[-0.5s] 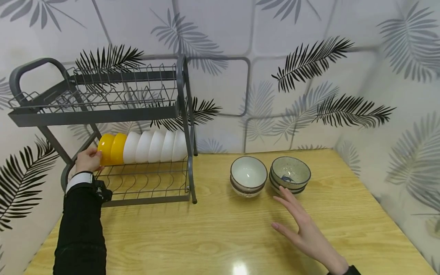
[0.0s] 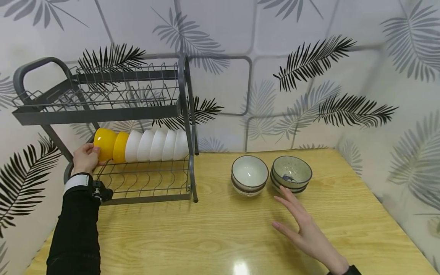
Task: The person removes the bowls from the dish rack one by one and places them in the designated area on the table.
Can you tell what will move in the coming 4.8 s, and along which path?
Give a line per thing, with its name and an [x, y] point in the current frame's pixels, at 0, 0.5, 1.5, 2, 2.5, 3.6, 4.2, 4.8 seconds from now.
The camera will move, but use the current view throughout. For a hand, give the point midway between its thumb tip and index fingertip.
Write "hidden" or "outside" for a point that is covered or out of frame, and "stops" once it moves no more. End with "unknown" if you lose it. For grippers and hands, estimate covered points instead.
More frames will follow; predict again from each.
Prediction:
yellow bowl: [104, 144] [100, 145] [95, 145] [108, 149] [128, 151] [198, 166] [215, 183] [222, 197]
left hand: [109, 145] [102, 146] [97, 150] [110, 156] [128, 162] [194, 176] [206, 190] [211, 201]
right hand: [271, 205] [270, 204] [269, 201] [269, 198] [268, 190] [241, 174] [234, 180] [236, 201]

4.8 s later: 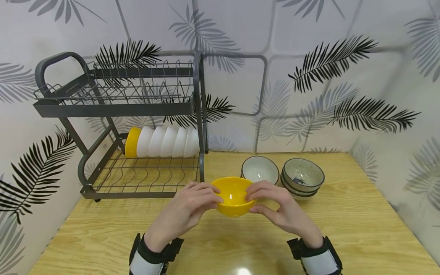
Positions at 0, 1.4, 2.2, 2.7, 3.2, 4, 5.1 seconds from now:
yellow bowl: [234, 196] [252, 209] [247, 220] [253, 222] [262, 222] stops
left hand: [221, 201] [241, 199] [240, 208] [244, 212] [250, 211] [252, 210] [185, 162]
right hand: [247, 202] [264, 222] [259, 226] [259, 222] [265, 214] [269, 211] [272, 184]

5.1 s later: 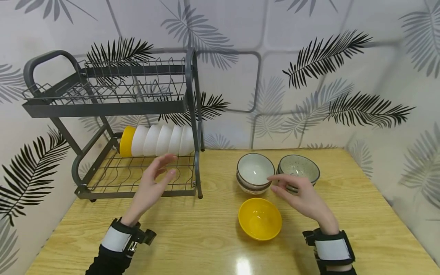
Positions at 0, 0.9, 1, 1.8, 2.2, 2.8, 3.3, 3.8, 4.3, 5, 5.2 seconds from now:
yellow bowl: [126, 141] [126, 141] [126, 141] [128, 140] [129, 140] [129, 140] [126, 141] [122, 142] [114, 140] [119, 145] [124, 148]
left hand: [180, 161] [139, 144] [137, 143] [132, 140] [135, 140] [133, 144] [132, 143] [127, 143] [121, 144] [126, 149] [129, 153]
right hand: [267, 181] [273, 175] stops

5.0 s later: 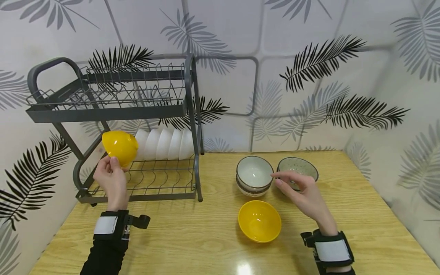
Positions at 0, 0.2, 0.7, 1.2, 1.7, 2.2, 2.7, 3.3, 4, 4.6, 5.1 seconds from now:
yellow bowl: [120, 148] [125, 151] [139, 157] [158, 158] [188, 161] [215, 173] [233, 184] [242, 191] [250, 200] [255, 207] [259, 213]
left hand: [127, 153] [129, 156] [142, 165] [156, 168] [182, 172] [206, 182] [224, 195] [233, 204] [240, 213] [241, 218] [246, 225]
right hand: [272, 177] [272, 177] [272, 175] [271, 176] [270, 174] [266, 174] [268, 173] [265, 180] [266, 178] [264, 185] [269, 192]

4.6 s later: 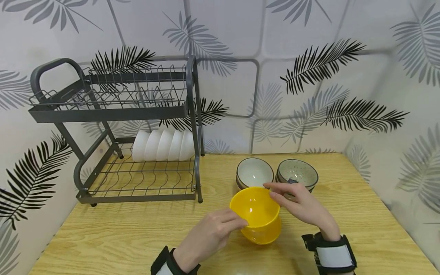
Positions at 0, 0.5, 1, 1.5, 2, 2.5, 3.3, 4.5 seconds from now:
yellow bowl: [255, 208] [259, 214] [261, 218] stops
left hand: [241, 219] [246, 226] [248, 229] [247, 228] [248, 230] [252, 220] [251, 218] [249, 216]
right hand: [264, 186] [270, 194] [271, 197] [268, 201] [268, 205] [267, 205] [266, 205] [268, 198]

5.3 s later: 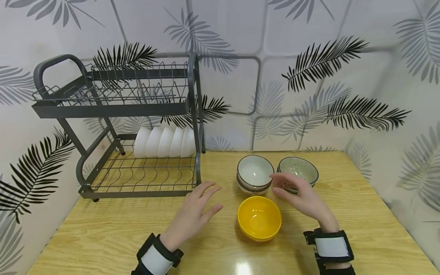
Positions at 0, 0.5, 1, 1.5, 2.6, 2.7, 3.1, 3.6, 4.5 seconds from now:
white bowl: [142, 142] [142, 142] [142, 142] [141, 140] [142, 141] [141, 141] [134, 136] [142, 138] [220, 174]
left hand: [223, 192] [192, 167] [156, 143] [144, 139] [147, 142] [147, 142] [138, 138] [146, 148] [215, 191]
right hand: [269, 180] [275, 172] [278, 171] [282, 170] [281, 173] [280, 173] [273, 169] [255, 157] [229, 157]

